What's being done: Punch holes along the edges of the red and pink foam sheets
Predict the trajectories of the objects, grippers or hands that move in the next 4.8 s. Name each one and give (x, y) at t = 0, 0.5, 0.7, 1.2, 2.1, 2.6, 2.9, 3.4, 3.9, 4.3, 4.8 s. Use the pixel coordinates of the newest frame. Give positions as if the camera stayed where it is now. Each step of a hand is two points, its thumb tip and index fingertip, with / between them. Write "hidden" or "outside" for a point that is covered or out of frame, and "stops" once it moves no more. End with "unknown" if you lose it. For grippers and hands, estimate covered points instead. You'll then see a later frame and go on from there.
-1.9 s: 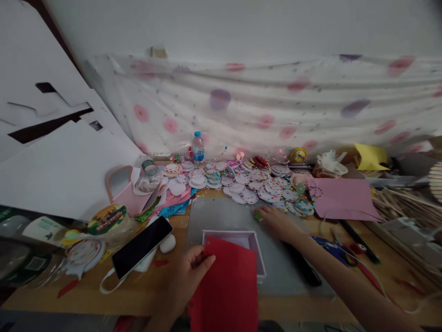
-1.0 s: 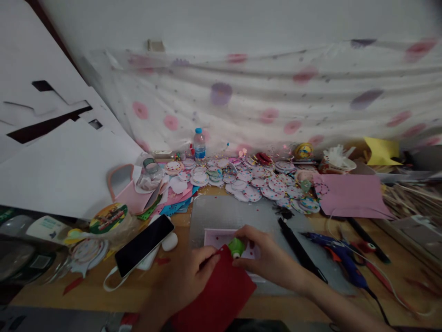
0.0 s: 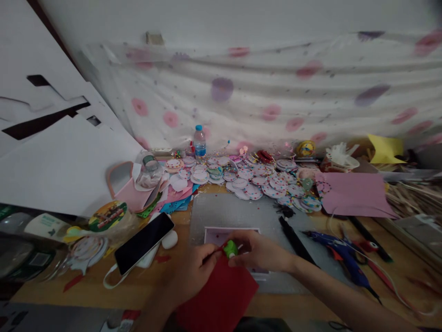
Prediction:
red foam sheet: (221, 294) (217, 291) (219, 290) (214, 287) (218, 290) (226, 289) (225, 289) (219, 288) (221, 288) (213, 282) (209, 282)
small green hole punch: (231, 249) (230, 247) (229, 246) (223, 242) (232, 247) (231, 247) (230, 248) (230, 250) (231, 245) (237, 236) (233, 250)
left hand: (219, 252)/(223, 263) (221, 256)/(223, 255) (230, 267)/(224, 237) (226, 260)/(225, 236) (212, 254)/(217, 255) (214, 250)/(217, 254) (212, 249)/(216, 252) (223, 263)/(220, 242) (234, 263)/(230, 238) (206, 251)/(207, 253) (204, 252)/(207, 254)
right hand: (230, 267)/(226, 252) (228, 259)/(225, 245) (228, 257)/(223, 244) (224, 251)/(218, 242) (233, 262)/(228, 248) (230, 264)/(223, 248) (229, 267)/(220, 248) (230, 263)/(222, 253) unknown

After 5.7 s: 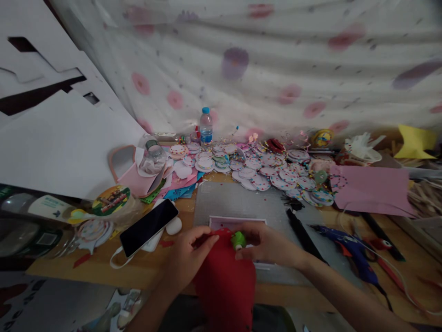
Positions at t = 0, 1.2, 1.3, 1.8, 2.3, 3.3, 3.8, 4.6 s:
red foam sheet: (224, 279) (216, 274) (218, 276) (218, 269) (211, 284) (217, 285) (221, 283) (225, 282)
small green hole punch: (238, 241) (236, 244) (237, 243) (238, 238) (240, 229) (241, 235) (241, 237) (240, 240)
left hand: (215, 235)/(217, 236) (241, 265)/(243, 235) (242, 265)/(244, 235) (226, 247)/(230, 237) (210, 242)/(212, 245) (217, 245)/(220, 246) (218, 243)/(222, 244) (220, 243)/(225, 239)
right hand: (236, 259)/(228, 242) (238, 252)/(232, 247) (237, 251)/(233, 245) (235, 251)/(232, 238) (237, 240)/(237, 237) (246, 248)/(243, 242) (247, 249)/(242, 244) (239, 258)/(237, 247)

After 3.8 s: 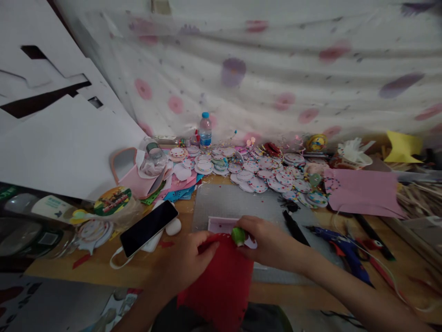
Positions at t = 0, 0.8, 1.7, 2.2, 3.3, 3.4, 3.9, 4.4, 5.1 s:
red foam sheet: (220, 280) (223, 279) (227, 273) (228, 272) (225, 267) (224, 266) (219, 270) (222, 267) (213, 284)
left hand: (217, 242)/(221, 243) (219, 242)/(224, 238) (220, 238)/(225, 239) (219, 235)/(224, 239) (214, 231)/(218, 232) (214, 231)/(218, 233) (244, 254)/(240, 226) (235, 249)/(234, 226) (214, 239)/(220, 239)
right hand: (245, 248)/(240, 243) (237, 256)/(236, 246) (236, 262)/(233, 246) (234, 259)/(228, 241) (232, 245)/(230, 238) (233, 244)/(230, 237) (238, 240)/(227, 234) (234, 242)/(232, 236) (237, 247)/(236, 236)

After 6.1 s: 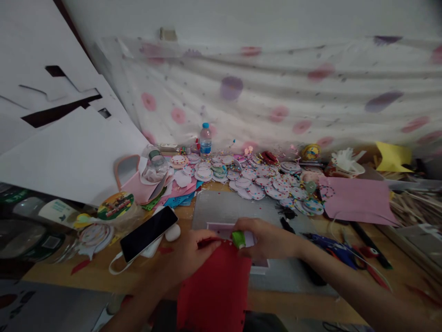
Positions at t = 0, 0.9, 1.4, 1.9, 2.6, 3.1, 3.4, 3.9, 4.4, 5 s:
red foam sheet: (215, 290) (218, 284) (226, 285) (221, 287) (219, 282) (219, 283) (221, 287) (216, 278) (217, 296) (220, 297)
small green hole punch: (238, 239) (234, 235) (231, 232) (232, 238) (232, 245) (233, 241) (233, 239) (238, 230) (234, 241) (237, 244)
left hand: (218, 243)/(225, 242) (216, 238)/(218, 238) (215, 237)/(215, 236) (214, 238)/(216, 238) (213, 241)/(216, 239) (242, 262)/(236, 241) (240, 259)/(237, 235) (215, 246)/(219, 247) (221, 249)/(224, 256) (225, 247)/(229, 253)
right hand: (243, 254)/(233, 242) (230, 228)/(230, 239) (228, 234)/(225, 239) unknown

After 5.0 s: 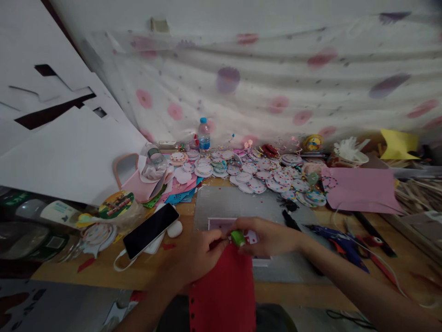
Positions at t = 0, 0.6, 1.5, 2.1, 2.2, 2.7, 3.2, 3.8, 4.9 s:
red foam sheet: (222, 290) (225, 280) (225, 279) (227, 279) (227, 279) (228, 278) (228, 277) (229, 274) (230, 273)
right hand: (242, 252)/(226, 239) (240, 251)/(231, 239) (239, 251)/(229, 237) (239, 253)/(235, 241) stops

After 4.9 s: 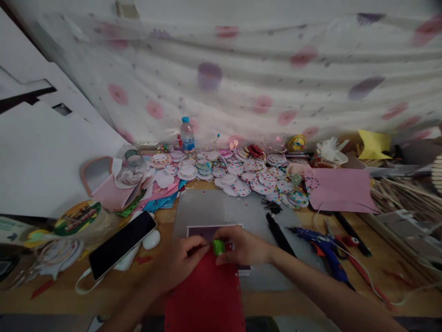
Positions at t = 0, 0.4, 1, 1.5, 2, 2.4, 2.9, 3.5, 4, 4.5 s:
red foam sheet: (205, 292) (203, 292) (206, 291) (201, 291) (199, 293) (196, 302) (187, 297) (185, 304) (184, 301) (187, 299)
small green hole punch: (218, 247) (218, 246) (220, 245) (220, 244) (217, 246) (215, 247) (217, 234) (215, 246) stops
left hand: (208, 246)/(211, 254) (208, 250)/(210, 248) (208, 251)/(211, 257) (207, 246)/(209, 257) (217, 274)/(214, 241) (219, 269)/(217, 241) (196, 256)/(195, 256) (203, 254)/(204, 259) (203, 250)/(204, 257) (203, 248)/(209, 253)
right hand: (217, 265)/(215, 251) (216, 262)/(216, 253) (218, 262)/(220, 253) (218, 261)/(218, 249) (218, 259)/(213, 249) (218, 257)/(210, 253) (214, 241)/(215, 244) (220, 260)/(211, 246) stops

